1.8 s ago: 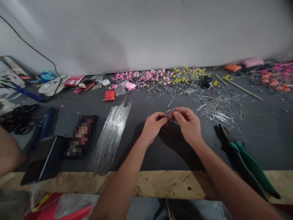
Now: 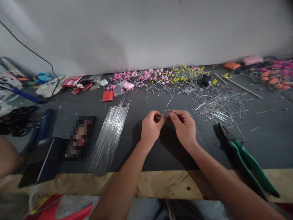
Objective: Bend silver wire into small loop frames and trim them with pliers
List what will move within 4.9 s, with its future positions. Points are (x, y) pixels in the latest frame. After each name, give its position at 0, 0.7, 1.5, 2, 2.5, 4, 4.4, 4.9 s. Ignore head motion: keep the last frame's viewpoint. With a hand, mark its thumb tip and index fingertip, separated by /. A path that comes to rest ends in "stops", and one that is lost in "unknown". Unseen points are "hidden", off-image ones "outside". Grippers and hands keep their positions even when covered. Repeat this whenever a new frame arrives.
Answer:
left hand: (164, 117)/(163, 116) (164, 115)/(160, 108) (165, 115)/(160, 107) (163, 117)/(162, 108) (166, 119)/(166, 112) (166, 117)/(165, 117) stops
right hand: (173, 114)/(171, 113) (176, 111)/(177, 111) (170, 116)/(169, 113) (167, 117)/(166, 117) (170, 115)/(173, 114) (170, 116)/(173, 117) (170, 116)/(172, 118) (169, 117)/(171, 119)

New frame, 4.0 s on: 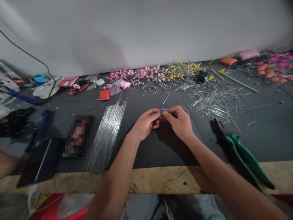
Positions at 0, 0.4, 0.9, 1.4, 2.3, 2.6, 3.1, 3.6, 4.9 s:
small bent silver wire frame: (163, 112) (163, 112) (162, 111) (162, 114) (164, 110) (163, 111) (163, 111) (164, 110) (151, 129)
left hand: (161, 115)/(160, 115) (161, 114)/(160, 115) (161, 113)/(160, 116) (159, 117)/(158, 116) (161, 115)/(161, 113) (162, 116)/(161, 114) (162, 117)/(162, 115) (161, 114)/(162, 111) (133, 97)/(129, 88)
right hand: (165, 113)/(168, 114) (165, 113)/(167, 115) (164, 114)/(166, 115) (162, 115)/(164, 117) (166, 111)/(168, 114) (166, 111)/(168, 114) (166, 112)/(168, 114) (166, 110)/(168, 111) (155, 130)/(153, 127)

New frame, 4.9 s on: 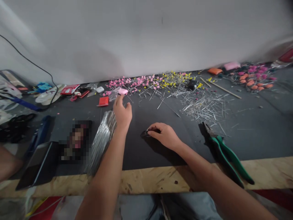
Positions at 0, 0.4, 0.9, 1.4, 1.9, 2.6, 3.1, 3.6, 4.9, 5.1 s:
small bent silver wire frame: (146, 133) (153, 135) (167, 129) (167, 129) (168, 128) (164, 127) (159, 121) (157, 113) (152, 111) (150, 111)
short straight silver wire: (160, 105) (161, 105) (154, 120) (153, 136) (151, 156) (154, 150) hidden hidden (155, 118) (149, 118)
left hand: (130, 103)/(127, 95) (153, 116)/(159, 110) (149, 133)/(155, 124) (141, 139)/(151, 135) (147, 155)/(153, 152) (150, 150)/(155, 152) (161, 130)/(166, 133) (156, 113)/(156, 111) (148, 112)/(149, 110) (146, 112)/(149, 112)
right hand: (149, 133)/(148, 130) (156, 135)/(155, 136) (171, 129)/(169, 129) (171, 126)/(169, 128) (172, 125)/(170, 128) (169, 126)/(165, 123) (161, 121)/(158, 121) (160, 111)/(158, 109) (159, 109)/(159, 112) (157, 111)/(155, 115)

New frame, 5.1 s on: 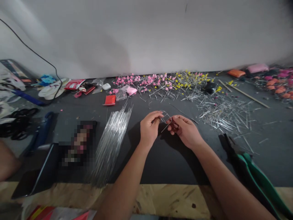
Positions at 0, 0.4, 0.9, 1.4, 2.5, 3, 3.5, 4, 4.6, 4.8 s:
small bent silver wire frame: (166, 117) (167, 118) (166, 117) (166, 118) (166, 117) (172, 117) stops
short straight silver wire: (166, 126) (167, 123) (167, 123) (168, 122) (169, 122) (173, 122) (172, 122) stops
left hand: (160, 117)/(164, 117) (161, 119)/(165, 115) (162, 118)/(161, 111) (163, 120)/(162, 116) (160, 117)/(155, 115) (166, 120)/(161, 116) (164, 119)/(165, 117) (163, 119)/(164, 117) stops
right hand: (174, 117)/(171, 121) (171, 119)/(170, 120) (172, 120)/(170, 117) (170, 122)/(174, 120) (176, 120)/(174, 120) (182, 119)/(179, 119) (183, 117)/(180, 118) (182, 117)/(178, 118) (181, 117)/(177, 118) (180, 118)/(175, 118)

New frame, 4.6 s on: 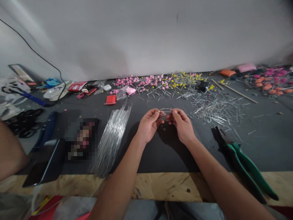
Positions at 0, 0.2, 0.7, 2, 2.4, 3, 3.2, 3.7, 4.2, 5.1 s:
right hand: (175, 111)/(171, 112) (174, 112)/(170, 113) (174, 111)/(171, 112) (168, 115)/(167, 115) (168, 115)/(166, 116) (169, 114)/(167, 115) (169, 114)/(167, 113) (171, 113)/(169, 112) stops

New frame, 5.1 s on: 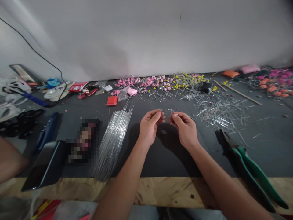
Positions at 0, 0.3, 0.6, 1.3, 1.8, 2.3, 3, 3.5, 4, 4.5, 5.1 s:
left hand: (161, 113)/(160, 111) (160, 114)/(160, 111) (160, 114)/(160, 111) (159, 112)/(159, 110) (160, 113)/(160, 111) (160, 113)/(159, 110) (160, 113)/(161, 111) (159, 112)/(161, 111) (160, 113)/(161, 111) (162, 114)/(162, 112) (155, 111)/(157, 111)

